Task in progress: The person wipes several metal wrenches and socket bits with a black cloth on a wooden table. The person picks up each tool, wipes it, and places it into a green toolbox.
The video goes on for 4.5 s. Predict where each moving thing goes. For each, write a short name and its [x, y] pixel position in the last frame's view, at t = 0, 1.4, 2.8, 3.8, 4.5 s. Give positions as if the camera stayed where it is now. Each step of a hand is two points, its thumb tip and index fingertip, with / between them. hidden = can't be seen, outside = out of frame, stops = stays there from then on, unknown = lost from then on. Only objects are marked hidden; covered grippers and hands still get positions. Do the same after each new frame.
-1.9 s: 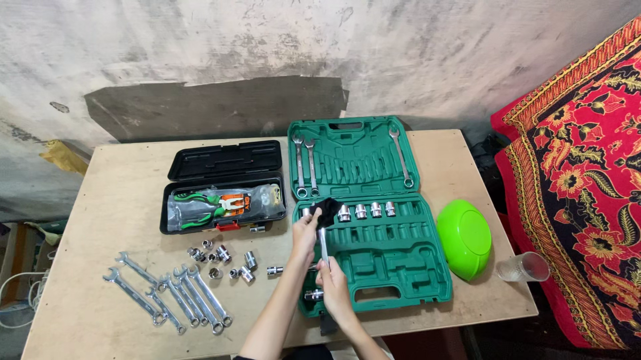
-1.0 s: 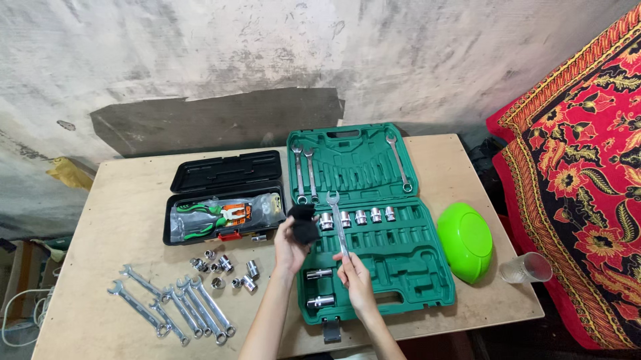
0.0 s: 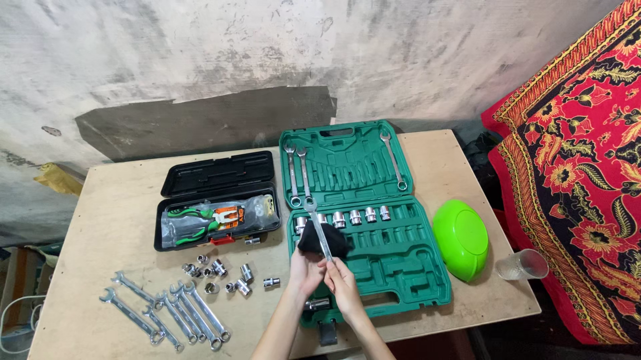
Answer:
black cloth: [322, 240] [326, 244] [331, 243] [306, 227] [283, 232]
silver combination wrench: [322, 237] [331, 236] [323, 245] [313, 264] [295, 262]
left hand: [302, 236]/[320, 231] [303, 244]/[319, 239] [320, 239]/[324, 249] [299, 227]/[304, 229] [272, 225]/[284, 231]
right hand: [330, 263]/[319, 269] [338, 259]/[327, 263] [326, 262]/[322, 273] [316, 280]/[310, 288] [302, 275]/[301, 288]

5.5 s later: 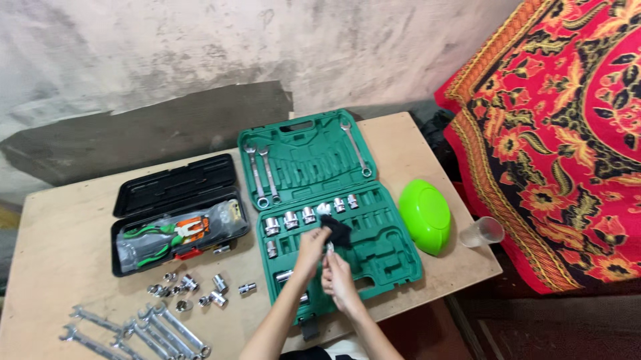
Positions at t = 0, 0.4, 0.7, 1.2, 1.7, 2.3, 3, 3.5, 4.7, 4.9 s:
black cloth: [337, 231] [314, 216] [298, 216] [284, 227] [235, 241] [247, 246] [253, 233] [256, 228] [279, 235] [282, 237]
silver combination wrench: [329, 244] [317, 246] [303, 245] [289, 254] [245, 272] [242, 265] [261, 266] [263, 261] [275, 252] [278, 253]
left hand: [327, 229]/[331, 239] [311, 221]/[318, 226] [293, 220]/[297, 225] [278, 232]/[286, 234] [227, 248]/[235, 247] [235, 253]/[244, 253] [247, 240]/[253, 243] [250, 235]/[257, 235] [271, 240]/[277, 242] [273, 241]/[277, 246]
right hand: [331, 252]/[327, 265] [323, 257]/[315, 271] [310, 256]/[302, 272] [298, 266]/[295, 284] [259, 283]/[258, 299] [254, 276]/[259, 292] [267, 278]/[271, 295] [271, 278]/[277, 295] [278, 268]/[283, 285] [281, 266]/[287, 281]

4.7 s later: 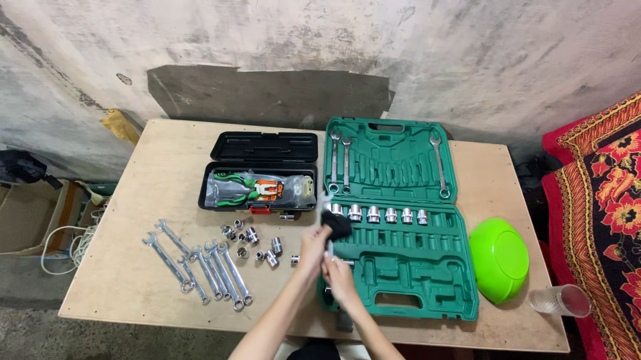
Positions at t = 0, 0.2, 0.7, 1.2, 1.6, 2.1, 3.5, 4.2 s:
black cloth: [337, 225] [338, 229] [336, 230] [334, 233] [326, 218] [337, 223] [333, 230] [337, 249]
silver combination wrench: [329, 240] [331, 242] [326, 227] [325, 240] [324, 247] stops
left hand: [328, 227]/[332, 231] [329, 229]/[330, 235] [332, 234]/[336, 232] [326, 247]/[331, 235] [319, 230]/[327, 223] [328, 235]/[335, 227] [317, 239]/[328, 230] [321, 252]/[333, 244]
right hand: [327, 255]/[327, 273] [330, 255]/[331, 272] [328, 247]/[326, 264] [334, 255]/[322, 260] [328, 263]/[324, 269] [331, 260]/[328, 267] [328, 266]/[329, 276] [320, 265]/[329, 274]

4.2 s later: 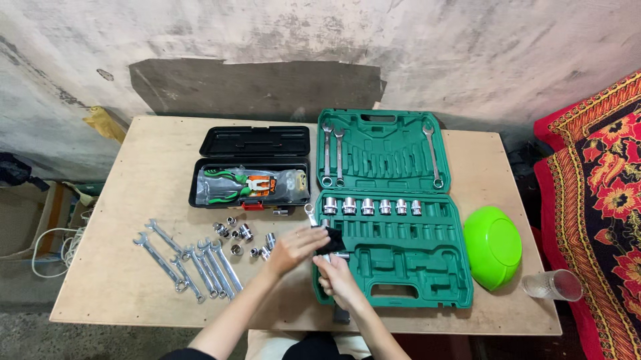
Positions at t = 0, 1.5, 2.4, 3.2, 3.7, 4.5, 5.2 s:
black cloth: [332, 241] [338, 230] [332, 222] [322, 204] [345, 223] [354, 231] [349, 212]
silver combination wrench: [322, 242] [336, 241] [333, 238] [326, 240] [338, 243] stops
left hand: [316, 245]/[327, 236] [332, 233]/[341, 233] [324, 214]/[341, 228] [317, 194]/[329, 202] [336, 214]/[349, 224] [342, 220]/[355, 234] [343, 212]/[355, 223]
right hand: [316, 258]/[325, 266] [340, 243]/[338, 260] [337, 242]/[343, 259] [330, 254]/[338, 274] [340, 245]/[344, 264] [357, 235]/[348, 257] [348, 250]/[343, 271]

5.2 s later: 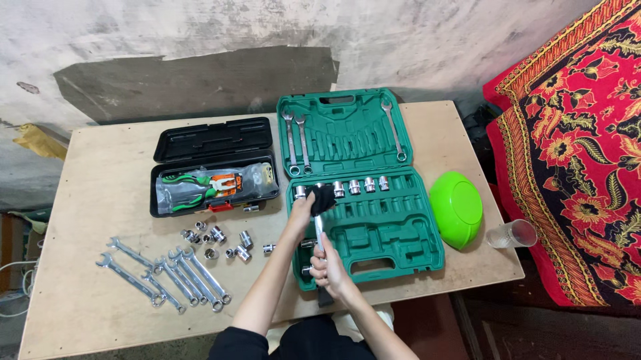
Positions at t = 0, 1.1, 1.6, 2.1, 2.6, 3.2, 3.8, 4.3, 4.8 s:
black cloth: [322, 198] [341, 223] [337, 221] [340, 220] [345, 226] [348, 221] [343, 226] stops
silver combination wrench: [319, 229] [331, 222] [325, 230] [332, 229] [335, 224] [339, 225] [329, 221] stops
left hand: [317, 199]/[331, 208] [327, 213]/[334, 225] [326, 212]/[330, 225] [332, 218]/[343, 229] [333, 220]/[342, 229] [334, 227]/[345, 214] [329, 228]/[342, 218] [332, 231]/[346, 220] [330, 233]/[347, 223]
right hand: [327, 235]/[324, 257] [341, 223]/[335, 246] [326, 232]/[327, 249] [333, 232]/[338, 252] [343, 229]/[341, 251] [345, 229]/[337, 242] [336, 238]/[336, 254] stops

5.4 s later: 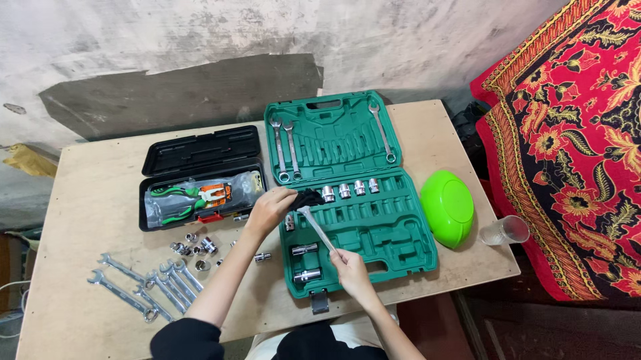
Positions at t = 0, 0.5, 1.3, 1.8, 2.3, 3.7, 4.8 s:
black cloth: [306, 199] [312, 206] [298, 214] [337, 227] [332, 219] [338, 220] [337, 224]
silver combination wrench: [322, 235] [326, 238] [321, 238] [327, 222] stops
left hand: [293, 205]/[300, 194] [302, 211]/[307, 209] [292, 204]/[302, 205] [324, 225]/[334, 231] [320, 215]/[330, 222] [328, 220]/[335, 221] [327, 224]/[331, 226]
right hand: [333, 250]/[334, 266] [330, 251]/[338, 265] [332, 252]/[342, 262] [339, 240]/[339, 256] [334, 229]/[334, 245] [338, 237]/[345, 256] [332, 241]/[330, 246]

